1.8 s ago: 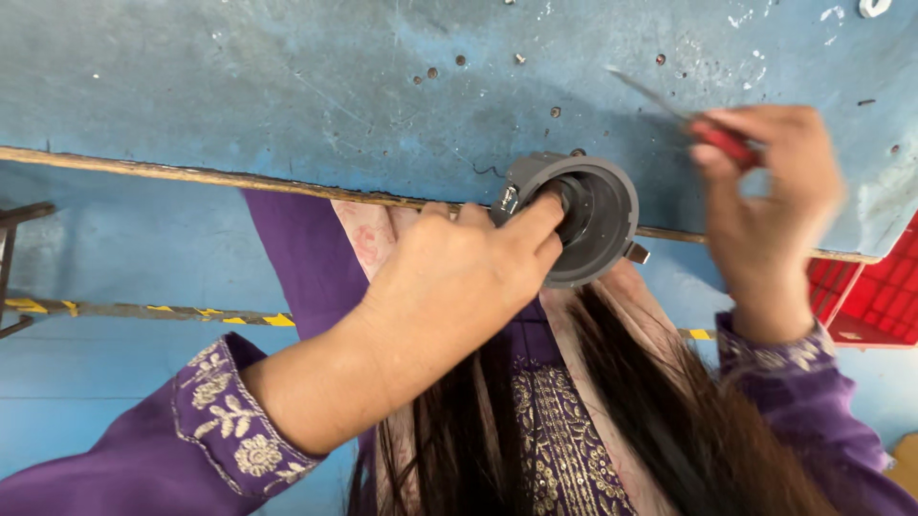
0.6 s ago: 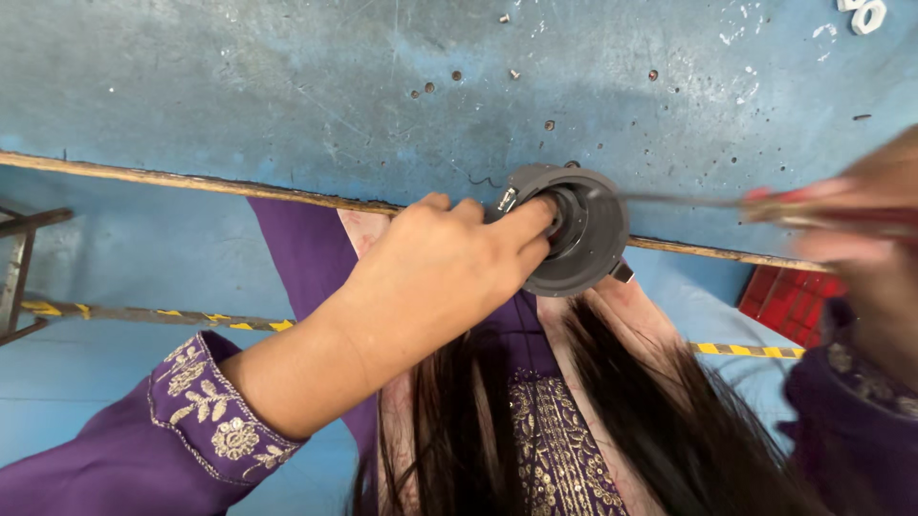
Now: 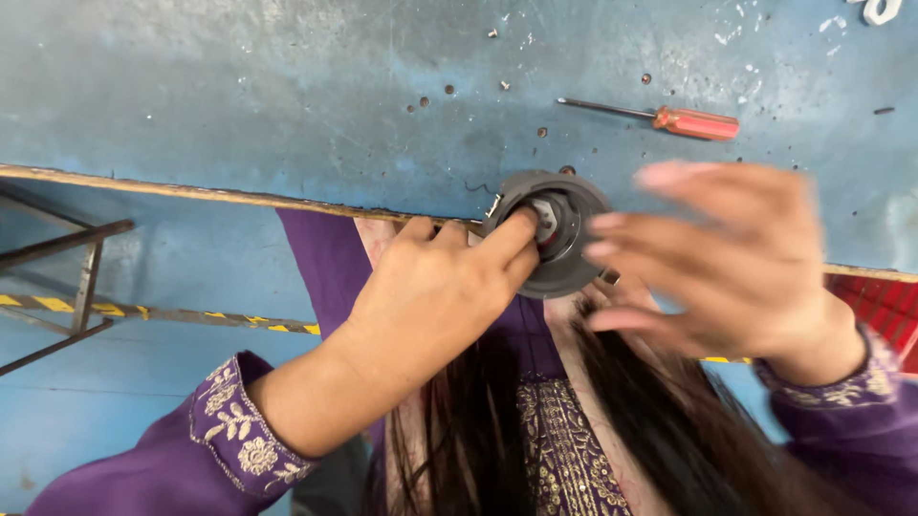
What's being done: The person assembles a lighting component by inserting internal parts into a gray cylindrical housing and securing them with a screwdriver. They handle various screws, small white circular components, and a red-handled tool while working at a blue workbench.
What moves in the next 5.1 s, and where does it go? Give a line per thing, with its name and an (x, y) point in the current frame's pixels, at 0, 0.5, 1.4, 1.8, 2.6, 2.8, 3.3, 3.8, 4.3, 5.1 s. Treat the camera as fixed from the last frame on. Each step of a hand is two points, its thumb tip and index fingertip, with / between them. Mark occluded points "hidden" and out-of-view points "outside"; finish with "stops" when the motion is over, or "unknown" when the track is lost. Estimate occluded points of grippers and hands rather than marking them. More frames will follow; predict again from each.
gray cylindrical lamp housing: (551, 232) (565, 230) (551, 235) (555, 236) (556, 253) (560, 249) (551, 226) (553, 213) (553, 214) (550, 230)
small silver screw: (505, 85) (505, 85) (505, 85) (505, 85) (501, 105) (515, 106) hidden hidden hidden hidden
left hand: (490, 271)/(506, 248) (501, 264)/(507, 252) (500, 266)/(493, 259) (496, 266)/(493, 256) (506, 272)/(513, 249) (503, 270)/(513, 246) (501, 257)/(497, 254) (501, 240)/(496, 241) (494, 245)/(491, 245) (491, 254)/(492, 248)
right hand: (604, 277)/(627, 206) (606, 269)/(567, 235) (591, 274)/(558, 240) (604, 286)/(582, 246) (510, 119)/(507, 105) (524, 121)/(526, 109) (560, 248)/(553, 230) (553, 231)/(541, 207) (556, 236)/(550, 203) (635, 217)/(647, 203)

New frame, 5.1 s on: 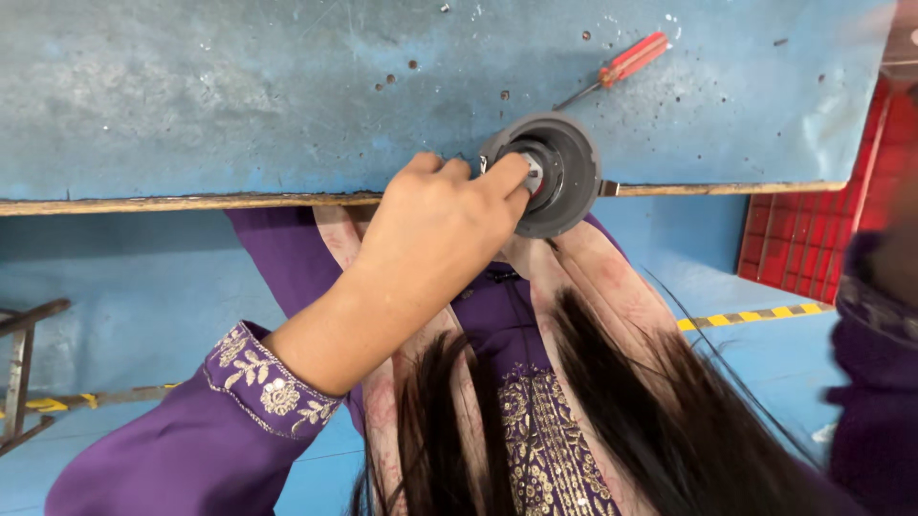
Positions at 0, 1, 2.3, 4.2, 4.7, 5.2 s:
gray cylindrical lamp housing: (545, 173) (545, 174) (544, 167) (531, 184) (525, 197) (525, 197)
green electric screwdriver: hidden (739, 170) (683, 168) (736, 149) (758, 123) (782, 95)
left hand: (493, 207)/(493, 203) (501, 207)/(498, 205) (508, 199)/(502, 201) (504, 201)/(504, 180) (477, 200)/(478, 106) (399, 70)/(369, 61)
right hand: (620, 137)/(628, 123) outside/(879, 184) (864, 216)/(789, 168) (804, 229)/(827, 185) unknown

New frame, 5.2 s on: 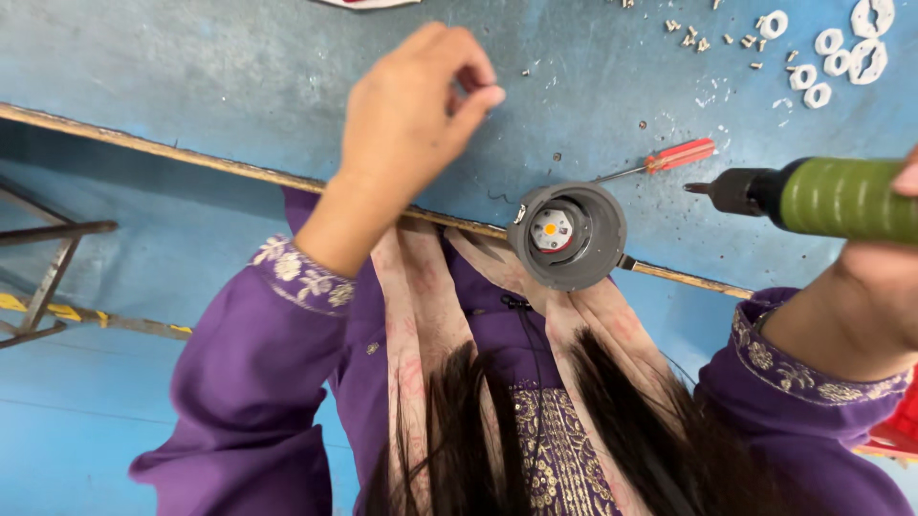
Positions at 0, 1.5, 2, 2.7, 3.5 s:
green electric screwdriver: (832, 198) (803, 183) (787, 201) (760, 212) (766, 254)
small silver screw: (525, 72) (570, 181) hidden hidden hidden
left hand: (496, 98)/(473, 85) (551, 174)/(552, 113) (568, 214)/(561, 104) (560, 278)/(560, 124) (556, 267)/(556, 141)
right hand: outside outside outside outside/(821, 166) outside/(881, 197)

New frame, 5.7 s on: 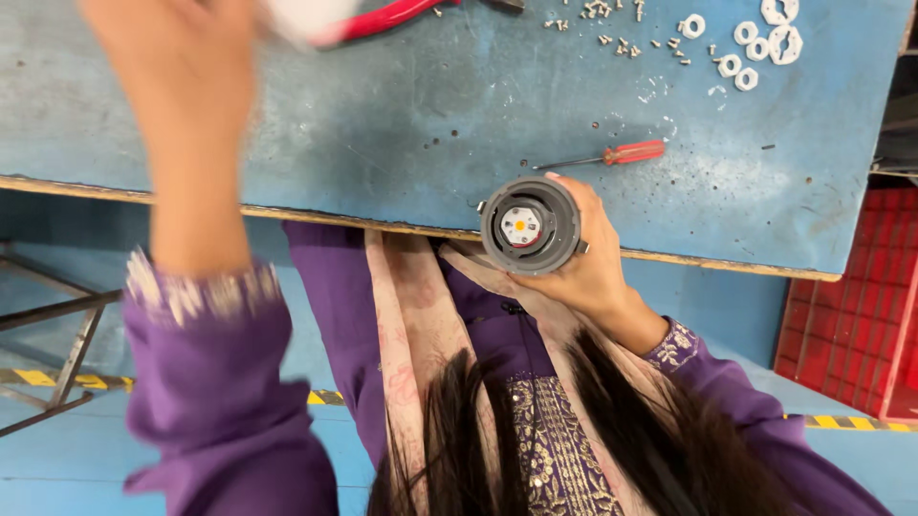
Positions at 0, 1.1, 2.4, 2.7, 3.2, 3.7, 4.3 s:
gray cylindrical lamp housing: (529, 225) (514, 246) outside outside hidden hidden hidden
gray cylindrical lamp housing: hidden outside outside outside outside outside (601, 129)
white tissue: (304, 17) (538, 235) hidden (353, 197) (348, 201) (351, 199) (393, 159)
left hand: (260, 7)/(249, 9) (528, 340)/(531, 243) (283, 82)/(290, 42) (457, 257)/(438, 266) (474, 260)/(448, 268) (487, 246)/(485, 240) (482, 193)/(471, 185)
right hand: (508, 268)/(556, 176) (494, 281)/(530, 193) (636, 7)/outside outside unknown

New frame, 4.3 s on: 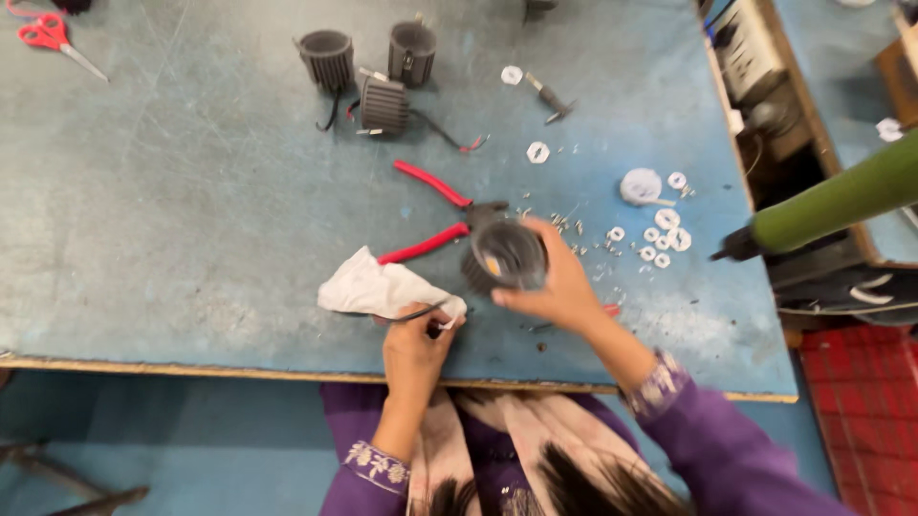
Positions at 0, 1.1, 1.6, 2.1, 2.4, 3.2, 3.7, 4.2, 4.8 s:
gray cylindrical lamp housing: (505, 258) (528, 353) (520, 337) (525, 304) (510, 331) (521, 337) (505, 324) (498, 324) (496, 321)
white tissue: (384, 290) (410, 293) (399, 282) stops
left hand: (454, 318)/(445, 313) (401, 269)/(397, 252) (409, 262)/(400, 260) (451, 323)/(445, 324) (447, 335)/(449, 327) (499, 354)/(479, 311) (492, 367)/(479, 320) (487, 364)/(481, 336) (493, 363)/(475, 323)
right hand: (499, 297)/(519, 221) (513, 386)/(537, 313) (509, 371)/(537, 302) (517, 341)/(534, 263) (528, 365)/(502, 289) (575, 371)/(568, 291) (539, 371)/(512, 331) (521, 356)/(493, 327) (532, 364)/(515, 319)

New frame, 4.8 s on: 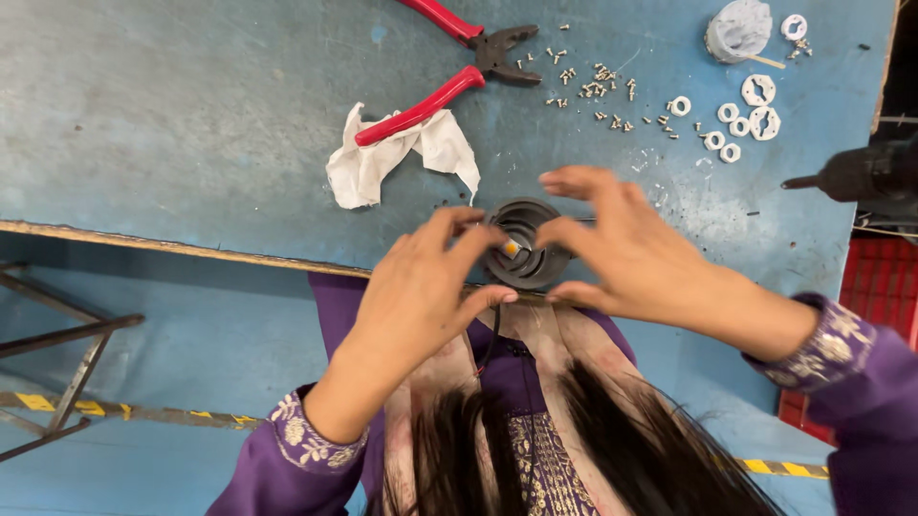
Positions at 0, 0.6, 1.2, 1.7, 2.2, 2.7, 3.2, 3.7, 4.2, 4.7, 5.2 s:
gray cylindrical lamp housing: (524, 244) (523, 248) (522, 256) (519, 257) (513, 254) (516, 264) (511, 263) (512, 259) (515, 259) (516, 266) (514, 271)
thin paste applicator stick: (767, 62) (767, 62) (767, 62) (767, 62) (767, 62) (759, 72) (751, 56) (765, 50) (755, 61) (782, 42) (769, 48)
left hand: (510, 297)/(496, 243) (501, 257)/(492, 228) (484, 260)/(477, 238) (488, 249)/(490, 242) (498, 264)/(486, 254) (498, 273)/(486, 264) (496, 269)/(485, 258) (495, 264)/(485, 252) (497, 264)/(488, 256) (500, 273)/(490, 264) (498, 278)/(488, 268)
right hand: (556, 299)/(547, 241) (540, 320)/(515, 256) (546, 276)/(519, 265) (487, 304)/(547, 208) (707, 187)/(740, 161) (770, 82)/(783, 62) (765, 57)/(768, 55) (774, 54)/(775, 51) (768, 65)/(769, 61) (814, 44)/(815, 39) (799, 50)/(798, 50)

